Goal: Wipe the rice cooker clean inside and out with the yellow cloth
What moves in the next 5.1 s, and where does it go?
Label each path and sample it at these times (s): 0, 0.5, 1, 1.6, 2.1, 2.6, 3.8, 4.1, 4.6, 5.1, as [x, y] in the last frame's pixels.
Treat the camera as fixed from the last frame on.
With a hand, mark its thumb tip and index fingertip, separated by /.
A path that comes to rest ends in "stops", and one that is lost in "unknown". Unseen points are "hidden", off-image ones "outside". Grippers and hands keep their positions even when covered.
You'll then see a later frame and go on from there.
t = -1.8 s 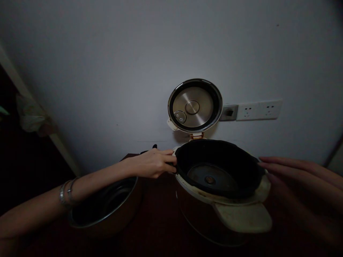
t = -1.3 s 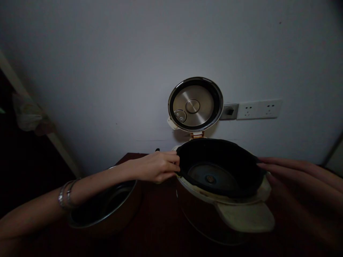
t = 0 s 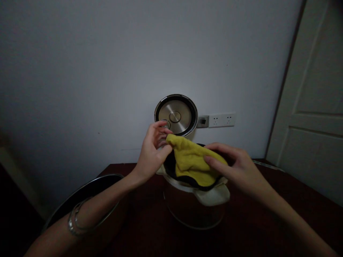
yellow cloth with black trim: [193, 161] [221, 184] [217, 197] [247, 187] [223, 187] [203, 199] [179, 174] [170, 152] [176, 164] [177, 157]
left hand: [175, 142]/[168, 123] [196, 175]/[208, 161] [190, 179]/[207, 184] [173, 178]/[188, 172] [159, 149]/[161, 146] [160, 150]/[162, 148] [161, 151]/[163, 149] [160, 154]/[162, 143] [164, 159]/[167, 156] [161, 159]/[165, 152]
right hand: [204, 158]/[200, 155] [217, 160]/[215, 151] [226, 199]/[220, 190] [246, 193]/[239, 177] [236, 194]/[219, 189] [216, 202]/[200, 197] [186, 172]/[174, 171] [179, 154]/[166, 151] [165, 161]/[167, 153] [170, 162]/[172, 159]

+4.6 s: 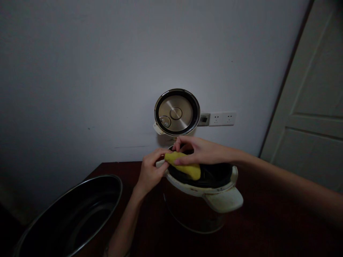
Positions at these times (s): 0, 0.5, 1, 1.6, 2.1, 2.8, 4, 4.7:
yellow cloth with black trim: [185, 166] [185, 157] [176, 157] [172, 165] [183, 184] [218, 186] [220, 205] [239, 199]
left hand: [170, 160]/[173, 156] [166, 160]/[170, 151] [162, 158]/[163, 158] [160, 161]/[159, 167] [161, 163]/[160, 169] [163, 162]/[161, 170] [183, 185]/[182, 191] [184, 186]/[183, 192]
right hand: [174, 163]/[174, 152] [178, 163]/[178, 159] [166, 160]/[169, 156] [163, 167]/[163, 162] [172, 180]/[171, 179] [226, 189]/[218, 182] [230, 199]/[220, 205] [237, 205]/[224, 191]

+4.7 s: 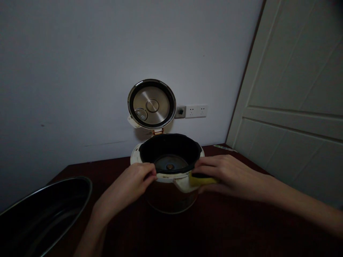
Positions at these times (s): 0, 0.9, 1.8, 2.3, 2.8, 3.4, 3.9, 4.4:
yellow cloth with black trim: [202, 179] [194, 181] [213, 177] [215, 179] [212, 180] [192, 185] [182, 180] [180, 179]
left hand: [155, 176]/[155, 182] [165, 178]/[162, 183] [169, 185]/[171, 182] [188, 188]/[190, 185] [188, 189]/[191, 193] [190, 199]/[191, 210] [185, 188]/[184, 209] [185, 189]/[185, 209]
right hand: [199, 185]/[190, 175] [199, 181]/[189, 185] [207, 171]/[203, 165] [209, 177]/[203, 175] [204, 177]/[205, 182] [194, 185]/[189, 184] [188, 180]/[182, 181] [187, 178]/[180, 179]

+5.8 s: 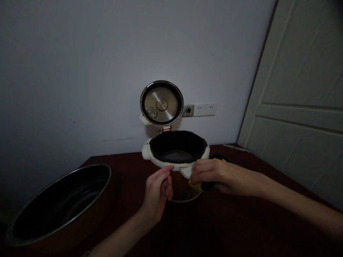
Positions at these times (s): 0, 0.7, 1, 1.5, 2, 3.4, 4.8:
yellow cloth with black trim: [199, 185] [215, 172] [219, 188] [193, 185] [196, 174] [202, 195] [183, 192]
left hand: [171, 172]/[173, 169] [192, 177]/[180, 184] [192, 184]/[184, 190] [171, 176]/[162, 182] [167, 171]/[156, 180] [164, 169]/[156, 177] [144, 145]/[147, 158]
right hand: [211, 181]/[192, 190] [213, 159]/[211, 157] [215, 172]/[212, 169] [199, 187]/[184, 179] [200, 178]/[187, 170] [211, 198]/[198, 191] [187, 202]/[183, 200]

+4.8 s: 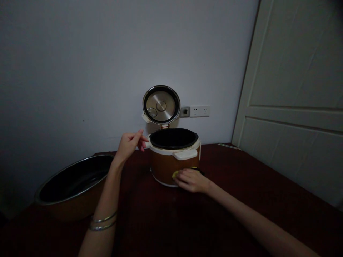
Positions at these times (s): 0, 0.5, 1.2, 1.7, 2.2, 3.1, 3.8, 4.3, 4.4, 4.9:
yellow cloth with black trim: [176, 175] [184, 178] [194, 166] [201, 175] [198, 189] [195, 196] [199, 188] [197, 180] [195, 182] [177, 212]
left hand: [145, 131]/[147, 142] [175, 150]/[174, 146] [184, 159]/[179, 157] [184, 159]/[178, 158] [184, 159]/[179, 156] [185, 161]/[181, 155] [184, 161]/[181, 155] [184, 160]/[180, 155] [185, 161]/[180, 155] [162, 144]/[166, 135]
right hand: [179, 182]/[176, 182] [188, 180]/[183, 178] [194, 166]/[192, 158] [201, 158]/[201, 159] [197, 175]/[198, 172] [190, 186]/[192, 187] [193, 181]/[195, 182] [202, 168]/[202, 167] [198, 171]/[198, 168] [177, 206]/[173, 202]

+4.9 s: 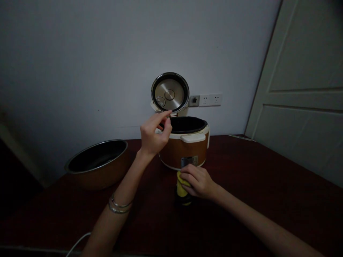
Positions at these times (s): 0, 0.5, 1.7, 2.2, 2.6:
yellow cloth with black trim: [183, 188] [183, 172] [163, 164] [151, 137] [177, 149]
left hand: [169, 121]/[173, 113] [182, 177]/[177, 162] [163, 163]/[160, 159] [153, 137]/[148, 135] [178, 154]/[176, 149]
right hand: [183, 182]/[179, 179] [183, 168]/[181, 159] [190, 181]/[184, 178] [192, 181]/[185, 178] [189, 183]/[182, 180]

